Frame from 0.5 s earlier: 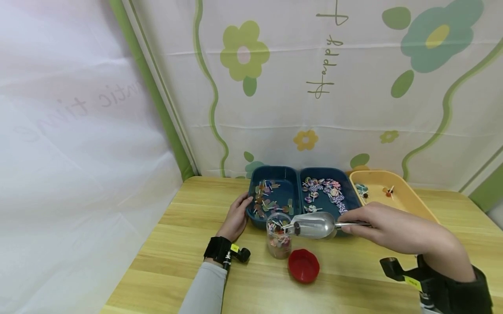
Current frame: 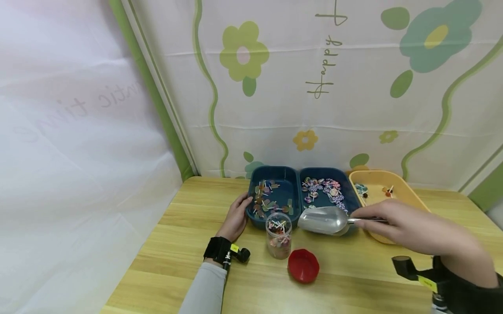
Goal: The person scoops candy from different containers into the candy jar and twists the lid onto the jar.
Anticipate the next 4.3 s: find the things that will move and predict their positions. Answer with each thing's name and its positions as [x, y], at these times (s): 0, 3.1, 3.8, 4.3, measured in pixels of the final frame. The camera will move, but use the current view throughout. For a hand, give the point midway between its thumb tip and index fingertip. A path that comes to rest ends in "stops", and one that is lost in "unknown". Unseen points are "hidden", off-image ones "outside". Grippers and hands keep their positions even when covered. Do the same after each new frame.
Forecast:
metal scoop: [326, 221] hidden [369, 178] [338, 200]

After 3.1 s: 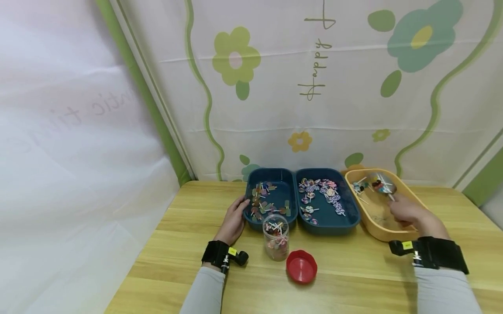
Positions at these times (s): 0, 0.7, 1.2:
metal scoop: hidden [363, 177] [332, 199]

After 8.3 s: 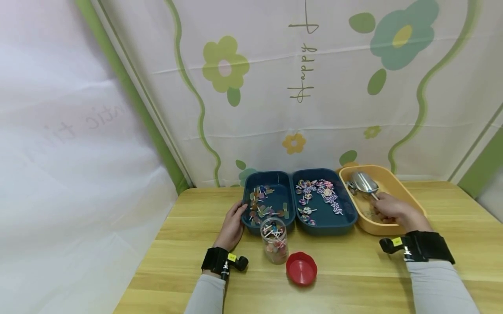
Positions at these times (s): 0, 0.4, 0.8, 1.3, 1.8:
metal scoop: [365, 183] [359, 171] [328, 193] [305, 222] [310, 219]
right hand: [376, 207] [377, 192] [356, 207] [328, 226] [335, 220]

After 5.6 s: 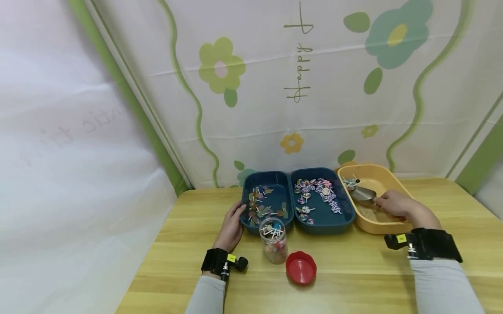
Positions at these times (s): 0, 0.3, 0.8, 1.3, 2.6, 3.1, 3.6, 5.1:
metal scoop: hidden [364, 196] [363, 195] [364, 190] hidden [363, 191] [364, 190] [339, 175]

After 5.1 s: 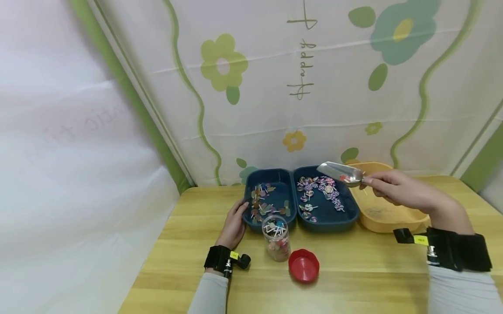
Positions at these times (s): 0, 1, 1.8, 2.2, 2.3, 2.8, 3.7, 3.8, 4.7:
metal scoop: [343, 174] [304, 215] [344, 198] [340, 236] [341, 243] [335, 245] [335, 245] [335, 245] hidden
red jar lid: [303, 266] [303, 266] [303, 266] [303, 266] [303, 266] [303, 266] [315, 239] [319, 226] [294, 230]
clear plastic candy jar: [277, 238] [277, 238] [277, 238] [277, 238] [277, 238] [277, 238] [277, 238] [277, 236] [296, 251]
left hand: [246, 200] [246, 200] [247, 200] [247, 200] [247, 200] [246, 200] [270, 225] [276, 228] [298, 235]
right hand: [368, 188] [331, 216] [378, 211] [375, 242] [372, 246] [356, 242] [299, 241] [305, 223] [293, 238]

